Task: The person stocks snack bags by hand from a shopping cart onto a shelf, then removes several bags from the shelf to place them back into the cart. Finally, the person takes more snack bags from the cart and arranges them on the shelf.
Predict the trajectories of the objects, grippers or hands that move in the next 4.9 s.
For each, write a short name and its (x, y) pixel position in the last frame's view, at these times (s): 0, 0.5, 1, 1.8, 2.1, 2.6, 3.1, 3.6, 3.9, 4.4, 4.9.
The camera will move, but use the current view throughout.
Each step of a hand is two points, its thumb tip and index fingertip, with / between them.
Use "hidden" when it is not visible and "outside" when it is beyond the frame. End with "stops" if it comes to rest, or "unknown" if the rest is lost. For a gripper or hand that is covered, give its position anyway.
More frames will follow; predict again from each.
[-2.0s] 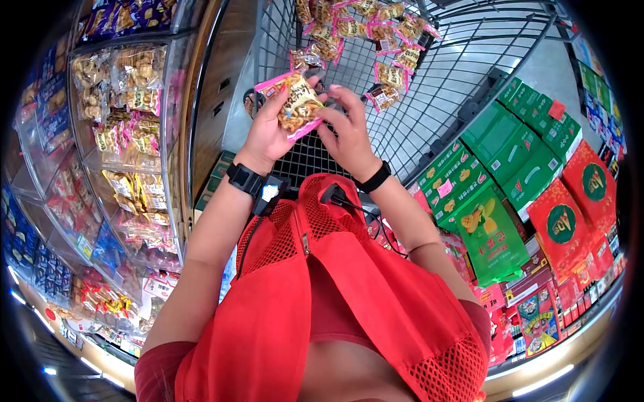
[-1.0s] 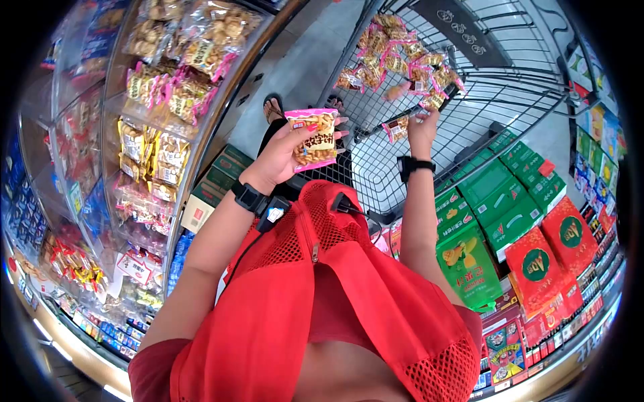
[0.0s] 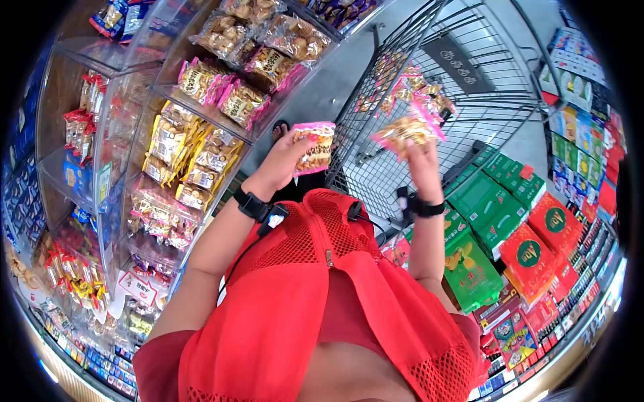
pink-edged snack bag: (313, 147) (236, 138) (189, 142) (188, 85) (194, 79) hidden hidden hidden hidden hidden hidden
pink-edged snack bag: (408, 131) (247, 121) (204, 123) (200, 74) stops
left hand: (312, 138)/(322, 132) (223, 138)/(226, 117) (180, 134)/(187, 118) (170, 145)/(170, 130) (163, 135)/(156, 116) (197, 112)/(180, 82) (198, 107)/(176, 76) (195, 105)/(172, 80) (236, 111)/(223, 78) (238, 86)/(231, 56) (203, 95)/(196, 74)
right hand: (407, 140)/(404, 129) (253, 132)/(263, 123) (198, 144)/(214, 117) (190, 78)/(205, 80) (196, 78)/(217, 70) (199, 82)/(219, 70) (240, 105)/(240, 98) (371, 143)/(370, 138) (403, 163)/(401, 160) (406, 158)/(405, 160) (393, 165)/(392, 164)

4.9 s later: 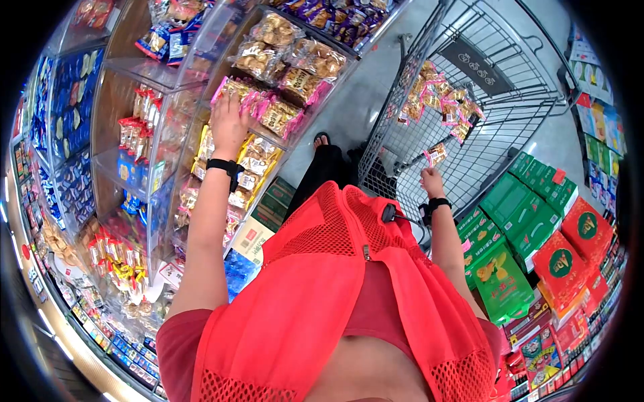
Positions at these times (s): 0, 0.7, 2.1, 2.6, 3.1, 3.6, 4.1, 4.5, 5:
left hand: (243, 109)/(236, 92) (227, 118)/(216, 102) (244, 105)/(219, 89) (244, 101)/(235, 81) (250, 102)/(240, 86) (248, 100)/(244, 77) (244, 102)/(235, 79) stops
right hand: (422, 171)/(421, 170) (231, 100)/(233, 80) (345, 133)/(346, 124) (347, 134)/(348, 126) (349, 137)/(350, 129) (314, 129)/(314, 120) (255, 97)/(271, 80) (262, 103)/(270, 97) (256, 74)/(263, 80)

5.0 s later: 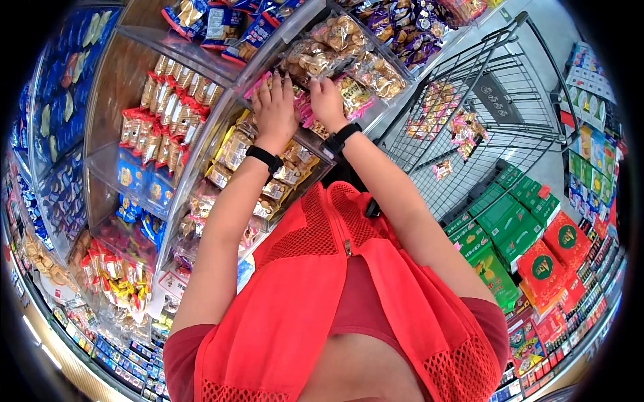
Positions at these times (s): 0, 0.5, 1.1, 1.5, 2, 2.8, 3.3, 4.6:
pink-edged snack bag: (442, 170) (442, 170) (442, 170) (442, 170) (442, 170) (442, 170) (443, 164) (331, 127)
left hand: (291, 106)/(288, 79) (298, 103)/(295, 77) (298, 109)/(283, 81) (301, 121)/(276, 89) (295, 109)/(271, 85) (335, 214)/(338, 196) (360, 215)/(357, 202) (313, 151)/(309, 138)
right hand: (313, 79)/(315, 86) (311, 93)/(318, 96) (327, 115)/(328, 113) (346, 129)/(345, 124) (351, 137)/(351, 130) (453, 187)/(463, 187) (431, 163)/(448, 163) (343, 132)/(346, 118)

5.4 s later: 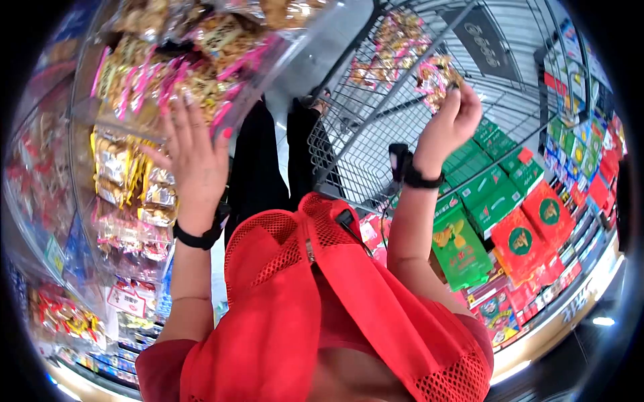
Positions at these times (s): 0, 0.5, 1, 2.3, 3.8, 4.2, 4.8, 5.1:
pink-edged snack bag: (206, 93) (190, 109) stops
pink-edged snack bag: hidden hidden (381, 77) (235, 140) (204, 75) stops
pink-edged snack bag: hidden hidden hidden hidden hidden (393, 75) (323, 145) (245, 91)
left hand: (219, 132)/(193, 100) (293, 135)/(270, 97) (290, 161)/(279, 124) (206, 161)/(201, 126) (269, 139)/(266, 115) (316, 152)/(330, 140) (283, 160)/(286, 115) (200, 97)/(210, 85)
right hand: (451, 92)/(457, 88) (368, 68)/(392, 87) (374, 82)/(373, 80) (250, 135)/(254, 89) (396, 69)/(393, 78) (379, 80)/(385, 85) (349, 129)/(344, 118) (226, 67)/(242, 37)

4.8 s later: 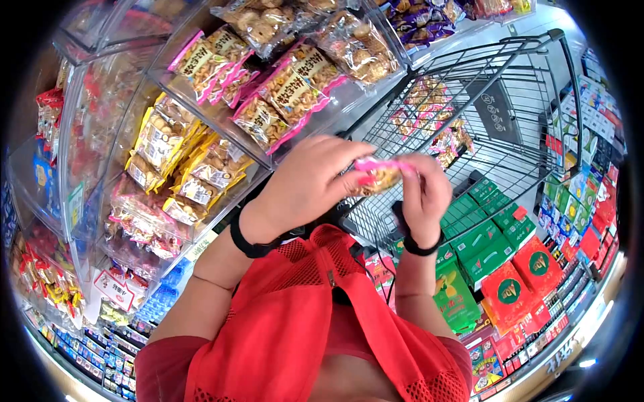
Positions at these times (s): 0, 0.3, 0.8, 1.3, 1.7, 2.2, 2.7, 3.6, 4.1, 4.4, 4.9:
pink-edged snack bag: (378, 177) (328, 121) (315, 73) stops
pink-edged snack bag: hidden hidden hidden hidden hidden (431, 125) (425, 169) (291, 105) (287, 105) (287, 105) (308, 81)
pink-edged snack bag: hidden hidden hidden hidden hidden hidden hidden hidden hidden (442, 131) (446, 159)
left hand: (358, 180)/(367, 148) (305, 113)/(309, 107) (291, 67)/(288, 64) (295, 75)/(294, 53) (294, 93)/(287, 66) (370, 187)/(385, 172) (358, 186)/(363, 160) (296, 113)/(293, 140) (268, 115)/(272, 136) (318, 145)/(320, 156) (318, 101)/(322, 77)
right hand: (403, 167)/(403, 159) (332, 99)/(350, 81) (314, 115)/(322, 90) (321, 122)/(320, 104) (453, 143)/(470, 140) (425, 130)/(424, 125) (435, 177)/(434, 168) (367, 172)/(371, 151) (441, 153)/(454, 149) (429, 139)/(444, 131) (453, 166)/(448, 157)

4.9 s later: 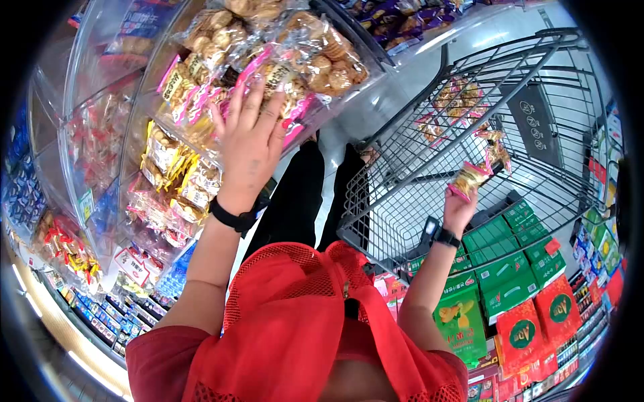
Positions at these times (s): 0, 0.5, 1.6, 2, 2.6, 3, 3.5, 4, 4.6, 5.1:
pink-edged snack bag: (272, 95) (203, 131) hidden hidden hidden hidden hidden hidden hidden hidden
pink-edged snack bag: (469, 180) (301, 173) (256, 126) stops
pink-edged snack bag: hidden hidden hidden hidden (483, 155) (473, 177) (198, 288) (183, 109) (208, 102) (184, 105)
pink-edged snack bag: hidden hidden hidden hidden (497, 154) (494, 162) (237, 272) (238, 205) (272, 190) (274, 181)
left hand: (280, 118)/(283, 91) (176, 171)/(179, 150) (232, 162)/(223, 132) (240, 159)/(224, 130) (295, 228)/(291, 202) (285, 236)/(292, 217) (203, 301)/(230, 267) (188, 133)/(209, 125) (200, 114)/(210, 128) (191, 152)/(190, 138)
right hand: (475, 189)/(471, 177) (286, 212)/(305, 154) (275, 205)/(269, 193) (468, 181)/(474, 177) (474, 166)/(485, 160) (484, 179)/(495, 172) (249, 268)/(201, 277) (242, 169)/(242, 165) (289, 150)/(285, 144) (315, 133)/(297, 128)

